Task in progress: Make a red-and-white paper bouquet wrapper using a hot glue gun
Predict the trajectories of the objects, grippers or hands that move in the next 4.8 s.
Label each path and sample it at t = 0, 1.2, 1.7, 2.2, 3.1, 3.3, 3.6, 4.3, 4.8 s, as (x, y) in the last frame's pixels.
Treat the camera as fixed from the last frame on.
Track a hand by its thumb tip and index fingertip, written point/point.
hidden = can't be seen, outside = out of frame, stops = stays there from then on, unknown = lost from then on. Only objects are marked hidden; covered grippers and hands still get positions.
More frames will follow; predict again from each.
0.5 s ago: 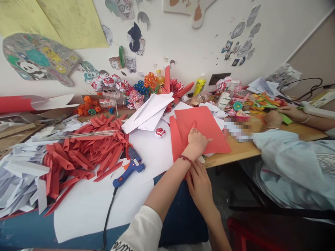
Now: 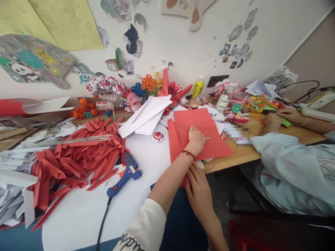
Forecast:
folded red paper wrapper: (180, 143) (181, 145) (182, 148) (181, 146) (182, 151) (183, 154) (182, 152) (182, 132) (176, 131)
left hand: (208, 136)/(199, 131) (206, 160)/(198, 151) (196, 157)/(198, 156) (189, 154)/(198, 151) (192, 156)/(199, 152) (175, 154)/(175, 153) (173, 166)/(166, 169) (175, 166)/(178, 163) (169, 165)/(170, 168)
right hand: (189, 179)/(184, 166) (188, 179)/(183, 170) (189, 179)/(184, 165) (188, 178)/(191, 162) (207, 200)/(203, 189) (203, 178)/(200, 180) (189, 172)/(193, 176) (188, 171)/(193, 166) (177, 164)/(179, 171)

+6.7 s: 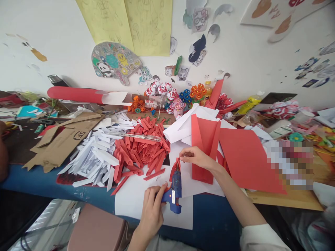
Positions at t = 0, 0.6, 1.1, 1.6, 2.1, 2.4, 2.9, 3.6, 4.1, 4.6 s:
blue hot glue gun: (174, 193) (158, 192) (173, 191) (195, 189) (194, 185) (194, 185) (195, 184) (196, 190) (179, 187) (176, 177)
left hand: (160, 199)/(165, 183) (151, 202)/(155, 187) (168, 205)/(171, 195) (195, 201)/(195, 197) (196, 198)/(190, 188) (196, 198)/(188, 186) (198, 196)/(195, 187) (200, 199)/(199, 191) (175, 198)/(178, 185) (170, 183)/(174, 173)
right hand: (179, 158)/(179, 160) (179, 154)/(179, 156) (211, 174)/(215, 163) (219, 178)/(219, 176) (218, 178)/(218, 176) (219, 179)/(219, 176) (219, 180)/(218, 176) (219, 180)/(218, 176) (219, 180)/(219, 178) (222, 181)/(222, 179)

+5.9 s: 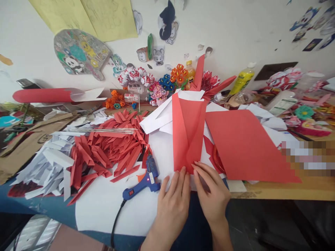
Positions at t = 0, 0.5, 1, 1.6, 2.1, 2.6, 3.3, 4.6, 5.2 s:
folded red paper wrapper: (188, 133) (187, 131) (188, 131) (189, 134) (190, 134) (203, 136) (211, 138) (209, 108) (211, 100)
left hand: (186, 189)/(189, 174) (187, 183)/(188, 170) (184, 181)/(185, 170) (183, 182)/(185, 171) (186, 182)/(188, 171) (185, 176)/(187, 167) (189, 159)/(192, 160) (192, 146)/(188, 143) (191, 146)/(184, 143)
right hand: (198, 173)/(193, 166) (193, 173)/(189, 166) (192, 177)/(183, 161) (195, 178)/(188, 164) (202, 180)/(196, 172) (201, 180)/(194, 173) (203, 174)/(205, 162) (198, 145)/(201, 140) (192, 149)/(196, 142)

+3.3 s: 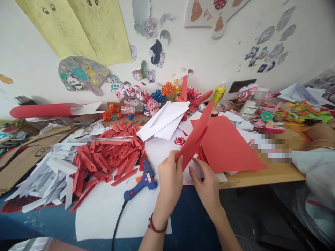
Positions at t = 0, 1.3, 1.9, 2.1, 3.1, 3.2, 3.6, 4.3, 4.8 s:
folded red paper wrapper: (194, 138) (190, 116) (190, 110) (190, 110) (190, 120) (193, 113) (187, 111) (191, 108) (197, 105)
left hand: (178, 156)/(181, 157) (180, 145)/(177, 144) (180, 146)/(175, 144) (178, 145)/(176, 145) (181, 147)/(179, 140) (180, 146)/(180, 141) (177, 146)/(177, 143) (178, 152)/(176, 144) (140, 189)/(138, 178)
right hand: (191, 168)/(192, 158) (184, 144)/(187, 141) (181, 148)/(183, 143) (182, 144)/(184, 142) (192, 138)/(191, 144) (194, 137)/(191, 141) (182, 144)/(183, 143) (183, 144)/(186, 142) (184, 143)/(188, 143)

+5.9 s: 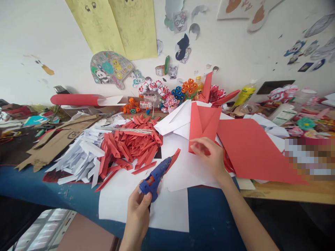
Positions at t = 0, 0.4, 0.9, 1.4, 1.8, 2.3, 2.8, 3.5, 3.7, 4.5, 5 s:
blue hot glue gun: (155, 180) (155, 181) (157, 184) (168, 200) (169, 208) (168, 205) (169, 205) (170, 208) (173, 212) (176, 212) (172, 201)
small red paper scrap: (174, 157) (176, 161) (177, 162) (180, 168) (185, 172) (181, 172) (183, 172) (184, 172) (187, 175) (189, 176) (182, 168)
left hand: (150, 188)/(153, 180) (150, 189)/(155, 182) (152, 194)/(154, 185) (154, 206)/(159, 197) (153, 212)/(159, 201) (151, 211)/(157, 200) (151, 212)/(158, 201) (153, 217)/(159, 203) (158, 217)/(162, 204) (161, 217)/(165, 203) (158, 205)/(161, 197)
right hand: (194, 146)/(192, 143) (182, 153)/(182, 153) (183, 154)/(183, 155) (186, 157)/(187, 160) (189, 159)/(189, 161) (189, 162)/(190, 164) (189, 161)/(190, 163) (191, 161)/(191, 163) (190, 162)/(189, 165) (190, 163)/(190, 164) (184, 156)/(182, 156)

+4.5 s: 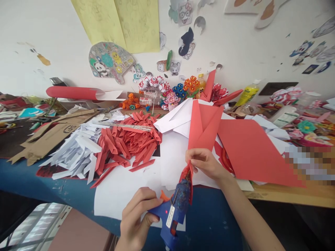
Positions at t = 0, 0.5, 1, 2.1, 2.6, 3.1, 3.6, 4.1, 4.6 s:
folded red paper wrapper: (204, 127) (204, 127) (204, 127) (206, 125) (207, 123) (243, 124) (288, 114) (295, 115) (206, 114)
blue hot glue gun: (173, 213) (170, 201) (166, 170) (163, 168) (172, 174) (161, 166) (154, 162) (155, 154) (157, 140)
small red paper scrap: (187, 175) (181, 166) (160, 149) (160, 149) (160, 149) (160, 149) (160, 149) (160, 149) hidden
left hand: (158, 218)/(163, 203) (155, 204)/(159, 196) (156, 177)/(159, 171) (153, 176)/(156, 165) (172, 154)/(176, 151) (155, 174)/(153, 167) (149, 175)/(147, 168) (150, 170)/(146, 162) (193, 156)/(184, 146)
right hand: (189, 162)/(189, 164) (184, 154)/(181, 155) (189, 145)/(185, 142) (220, 140)/(222, 136) (211, 138)/(211, 135) (236, 154)/(240, 152) (256, 154)/(270, 156) (267, 154)/(280, 155) (208, 152)/(206, 150)

